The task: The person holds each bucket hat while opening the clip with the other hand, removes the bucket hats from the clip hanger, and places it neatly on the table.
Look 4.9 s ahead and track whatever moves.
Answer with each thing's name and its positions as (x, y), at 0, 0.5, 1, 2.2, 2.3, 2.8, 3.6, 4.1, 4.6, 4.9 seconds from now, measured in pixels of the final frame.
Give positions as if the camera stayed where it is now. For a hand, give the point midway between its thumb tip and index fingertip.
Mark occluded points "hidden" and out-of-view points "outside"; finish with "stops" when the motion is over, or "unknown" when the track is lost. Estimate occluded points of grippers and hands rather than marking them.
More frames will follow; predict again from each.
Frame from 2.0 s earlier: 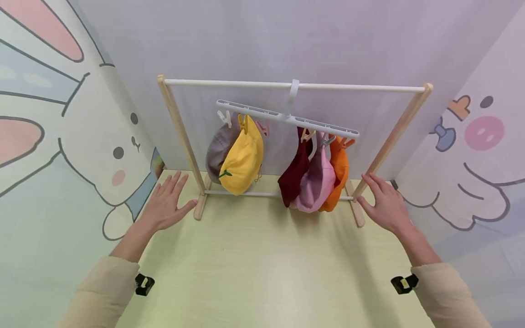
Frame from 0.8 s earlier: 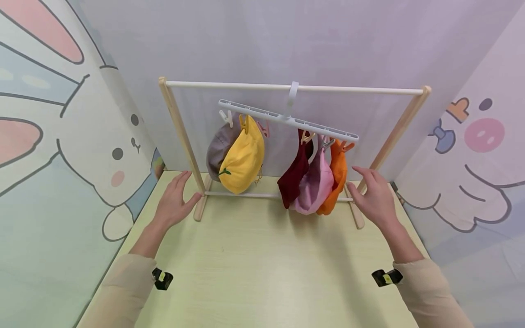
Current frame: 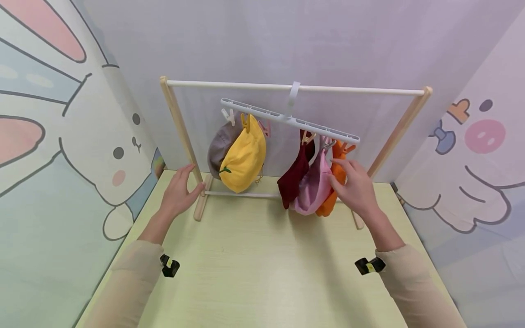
gray bucket hat: (220, 150) (220, 150) (220, 150) (222, 150) (222, 151) (223, 155) (222, 167) (223, 175) (226, 182) (227, 185)
left hand: (196, 174) (199, 170) (202, 164) (214, 157) (215, 158) (217, 169) (214, 183) (213, 190) (217, 197) (217, 201)
right hand: (333, 170) (317, 167) (305, 162) (290, 154) (289, 153) (284, 152) (273, 153) (263, 155) (246, 153) (238, 153)

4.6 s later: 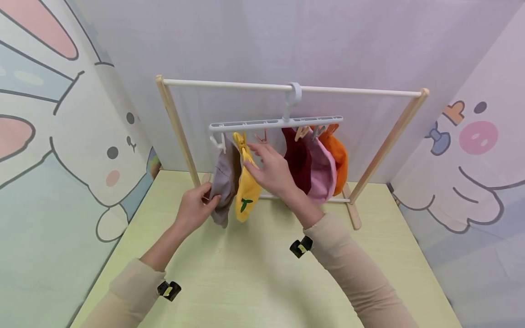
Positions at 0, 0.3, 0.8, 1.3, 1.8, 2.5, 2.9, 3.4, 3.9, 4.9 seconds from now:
gray bucket hat: (225, 183) (226, 187) (229, 191) (232, 197) (233, 200) (234, 202) (233, 205) (235, 210) (234, 214) (219, 224)
left hand: (215, 199) (216, 203) (221, 208) (225, 213) (228, 216) (229, 218) (227, 217) (226, 216) (223, 217) (208, 217)
right hand: (246, 154) (237, 153) (231, 152) (224, 153) stops

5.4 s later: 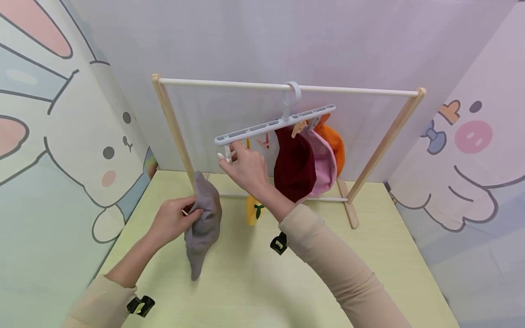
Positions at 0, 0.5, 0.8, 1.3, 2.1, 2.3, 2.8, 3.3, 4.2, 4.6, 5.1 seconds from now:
gray bucket hat: (203, 224) (189, 224) (181, 224) (165, 225) (132, 224) (123, 224) (131, 224) (148, 216) (136, 227) stops
left hand: (193, 215) (177, 214) (168, 211) (149, 210) (117, 204) (110, 204) (118, 207) (136, 212) (154, 226) (159, 230) (166, 233)

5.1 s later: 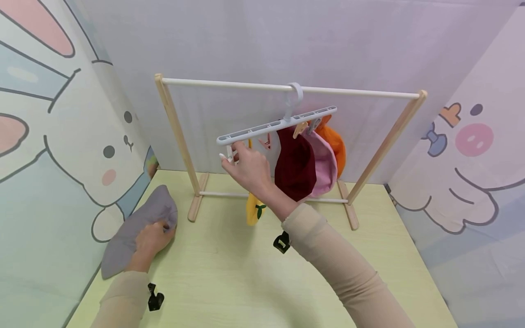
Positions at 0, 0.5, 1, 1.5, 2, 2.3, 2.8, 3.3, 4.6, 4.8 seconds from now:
left hand: (166, 233) (165, 236) (164, 238) (164, 238) (164, 237) (166, 235) (182, 219) (206, 205) (238, 196) (244, 195)
right hand: (226, 155) (225, 155) (224, 153) (223, 151) (225, 149) (227, 149) (233, 146) (237, 144) (248, 142) (247, 142)

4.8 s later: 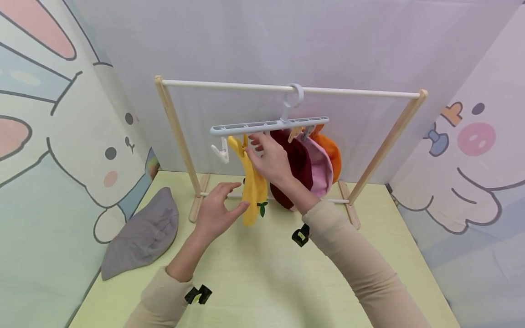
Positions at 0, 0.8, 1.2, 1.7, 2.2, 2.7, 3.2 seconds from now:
left hand: (243, 196) (260, 195) (254, 196) (247, 197) stops

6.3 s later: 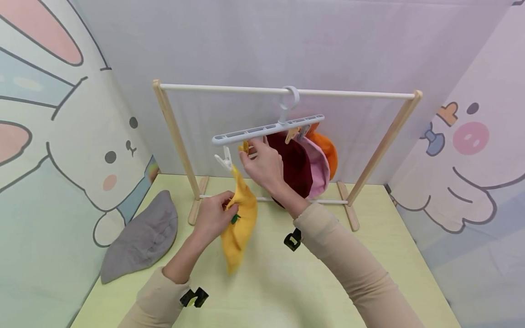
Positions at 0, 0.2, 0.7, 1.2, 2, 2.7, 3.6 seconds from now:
yellow bucket hat: (240, 219) (238, 218) (231, 222) (217, 227) (202, 232) (193, 232) (205, 221)
left hand: (237, 204) (234, 205) (227, 208) (215, 210) (199, 215) (190, 213) (197, 220)

